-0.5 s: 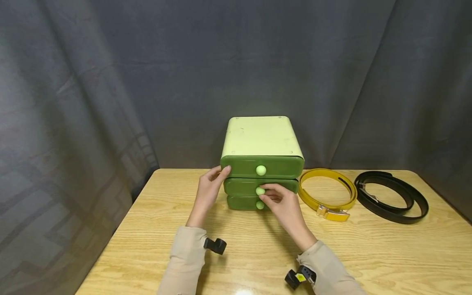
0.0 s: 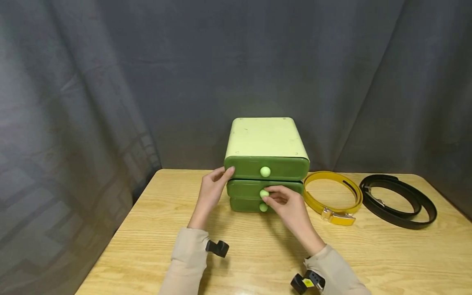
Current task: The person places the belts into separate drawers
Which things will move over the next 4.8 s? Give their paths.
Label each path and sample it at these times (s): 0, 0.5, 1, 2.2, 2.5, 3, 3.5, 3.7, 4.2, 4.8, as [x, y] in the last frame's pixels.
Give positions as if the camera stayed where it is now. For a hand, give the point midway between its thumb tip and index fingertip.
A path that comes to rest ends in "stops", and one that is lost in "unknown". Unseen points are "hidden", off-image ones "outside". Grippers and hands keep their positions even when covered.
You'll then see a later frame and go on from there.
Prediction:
green drawer with round knob: [264, 190] [265, 192] [265, 196] [266, 211] [267, 213] [267, 219] [268, 226] [268, 229] [269, 233] [269, 236]
right hand: [266, 197] [267, 199] [267, 203] [268, 220] [269, 223] [269, 230] [269, 237] [269, 240] [268, 245] [269, 249]

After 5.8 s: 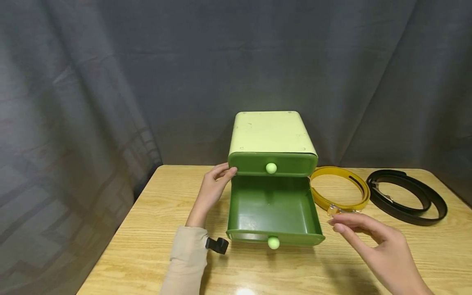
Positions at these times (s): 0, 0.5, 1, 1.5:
right hand: [340, 227] [340, 210] [341, 199] [343, 202]

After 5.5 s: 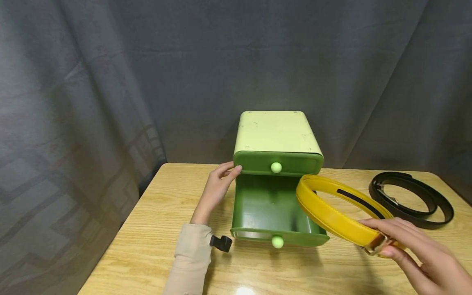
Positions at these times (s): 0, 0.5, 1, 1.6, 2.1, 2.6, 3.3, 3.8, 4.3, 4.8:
coiled yellow belt: [347, 211] [316, 211] [291, 211] [280, 208] [275, 201] stops
right hand: [372, 235] [342, 240] [320, 236] [300, 228] [291, 222] [292, 218] [292, 225] [292, 227] [295, 218] [300, 218]

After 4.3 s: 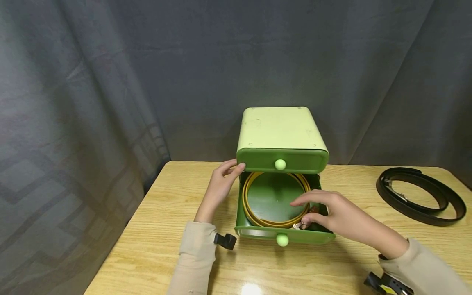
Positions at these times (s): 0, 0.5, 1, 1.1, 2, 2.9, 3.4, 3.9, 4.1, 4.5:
green drawer with round knob: [283, 234] [283, 234] [283, 234] [283, 234] [283, 234] [282, 233] [282, 232] [283, 230] [283, 227] [281, 222]
right hand: [300, 216] [304, 217] [304, 235] [301, 240] [292, 253] [286, 249] [286, 246] [287, 241] [287, 238] [286, 231]

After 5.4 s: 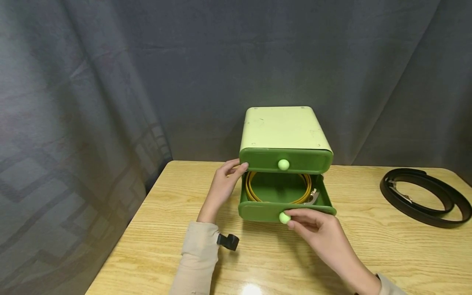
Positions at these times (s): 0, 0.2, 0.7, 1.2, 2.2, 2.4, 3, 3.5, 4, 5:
green drawer with round knob: [285, 212] [285, 211] [285, 206] [284, 203] [284, 195] [284, 194] [283, 190] [283, 186] [283, 186] [282, 182]
right hand: [289, 221] [288, 219] [288, 215] [288, 211] unknown

